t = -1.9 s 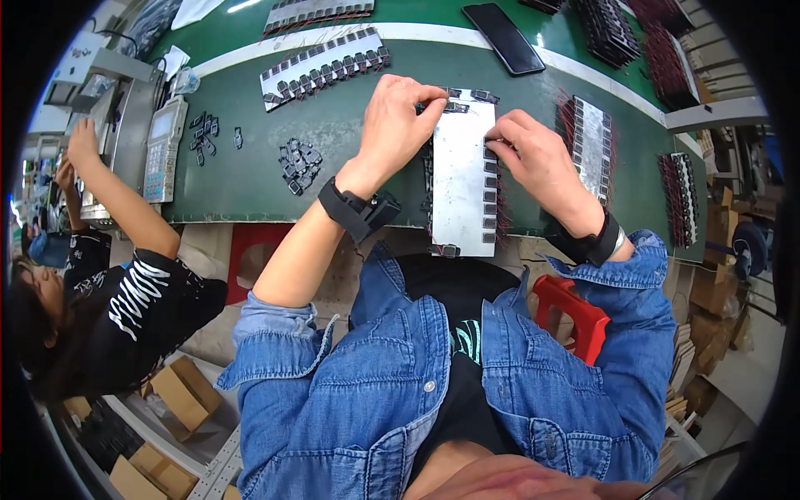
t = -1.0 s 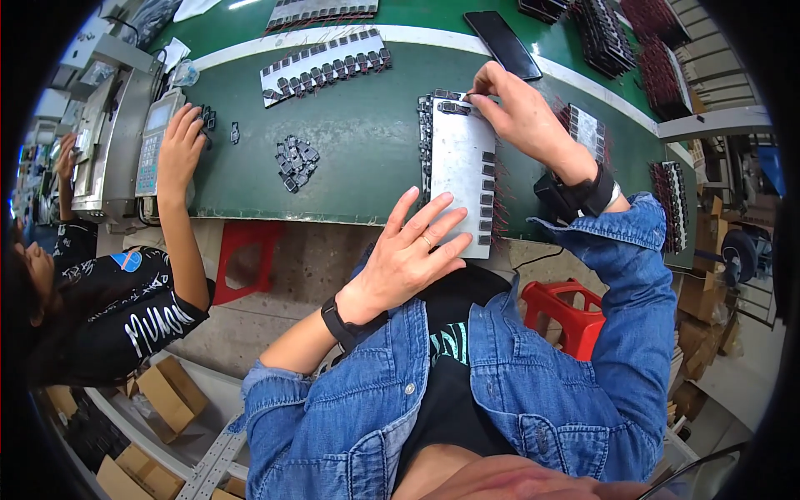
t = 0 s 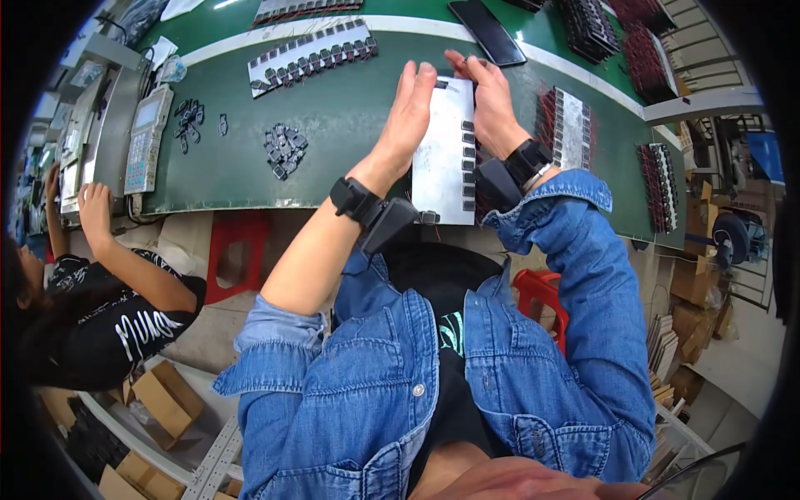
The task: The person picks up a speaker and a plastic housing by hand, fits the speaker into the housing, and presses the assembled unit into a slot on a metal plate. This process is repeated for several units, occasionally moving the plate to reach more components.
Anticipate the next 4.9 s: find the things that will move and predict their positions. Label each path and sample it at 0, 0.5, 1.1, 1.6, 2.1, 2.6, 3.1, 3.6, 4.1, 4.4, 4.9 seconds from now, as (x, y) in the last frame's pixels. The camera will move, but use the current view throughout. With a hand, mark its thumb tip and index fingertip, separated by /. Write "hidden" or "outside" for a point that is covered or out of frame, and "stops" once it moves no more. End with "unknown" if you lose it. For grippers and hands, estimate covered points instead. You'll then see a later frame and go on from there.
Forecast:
metal plate with speakers: (445, 152) (446, 132) stops
small black wired speaker: (481, 62) (517, 117) (573, 115) (567, 115) (515, 132) (490, 127) (476, 135) (451, 140) (454, 150) (453, 154) (477, 89)
black plastic housing: hidden hidden hidden hidden hidden (370, 124) (448, 128) (446, 141) (451, 151) (451, 154) (477, 90)
left hand: (422, 66)/(427, 69) (359, 127)/(369, 104) (346, 149)/(299, 113) (374, 135)/(354, 95) (363, 133)/(360, 121) (364, 135)/(359, 127) (437, 140)/(436, 117) (448, 150)/(449, 127) (450, 159)/(445, 143) (450, 159)/(449, 147) (431, 103)/(437, 91)
right hand: (472, 56)/(458, 55) (520, 109)/(500, 95) (578, 119)/(565, 108) (573, 124)/(560, 106) (521, 130)/(509, 119) (501, 124)/(490, 116) (489, 128)/(483, 119) (466, 138)/(460, 129) (465, 145)/(459, 127) (462, 153)/(454, 132) (486, 89)/(486, 85)

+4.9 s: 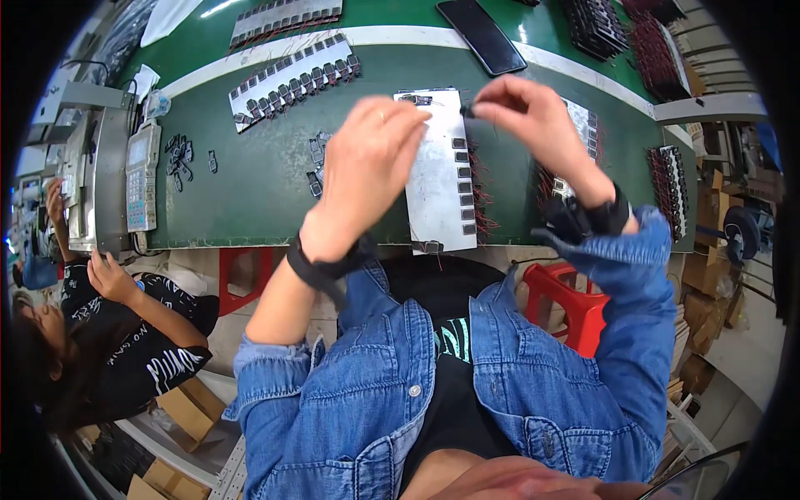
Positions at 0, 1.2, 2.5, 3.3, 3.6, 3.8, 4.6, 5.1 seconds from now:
small black wired speaker: (468, 111) (440, 97) (446, 90) stops
black plastic housing: (468, 111) (443, 97) (450, 90) stops
small black wired speaker: (459, 144) (459, 144) (458, 140) (446, 158) (449, 169) (452, 173) (442, 174) (439, 174)
black plastic housing: (392, 146) (392, 146) (392, 141) (441, 161) (449, 172) (453, 176) (441, 177) (438, 177)
left hand: (417, 138)/(422, 124) (447, 259)/(472, 202) (385, 147)/(381, 138) (428, 165)/(434, 152) unknown
right hand: (477, 113)/(477, 106) (435, 78)/(433, 86) (469, 137)/(467, 123) (460, 166)/(458, 154) (467, 165)/(462, 155) (465, 175)/(460, 162) (450, 175)/(445, 157) (457, 181)/(453, 164)

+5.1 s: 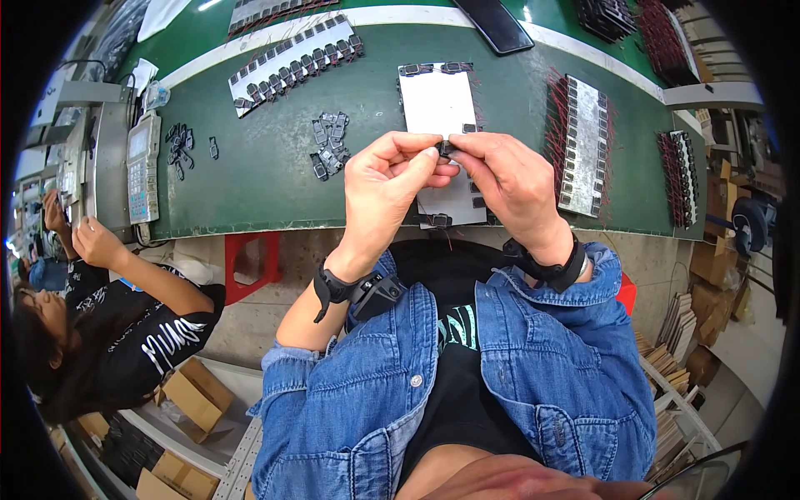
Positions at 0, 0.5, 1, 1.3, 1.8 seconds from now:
small black wired speaker: (445, 149) (453, 155) (452, 157) (464, 104) (451, 80)
black plastic housing: (444, 150) (453, 156) (453, 159) (466, 105) (455, 80)
left hand: (430, 151)/(438, 140) (437, 160)/(443, 147) (443, 161)/(446, 151) (424, 149)/(423, 130) (397, 176)/(403, 160)
right hand: (464, 158)/(459, 139) (464, 167)/(463, 150) (464, 164)/(460, 148) (478, 112)/(477, 100) (477, 80)/(474, 68)

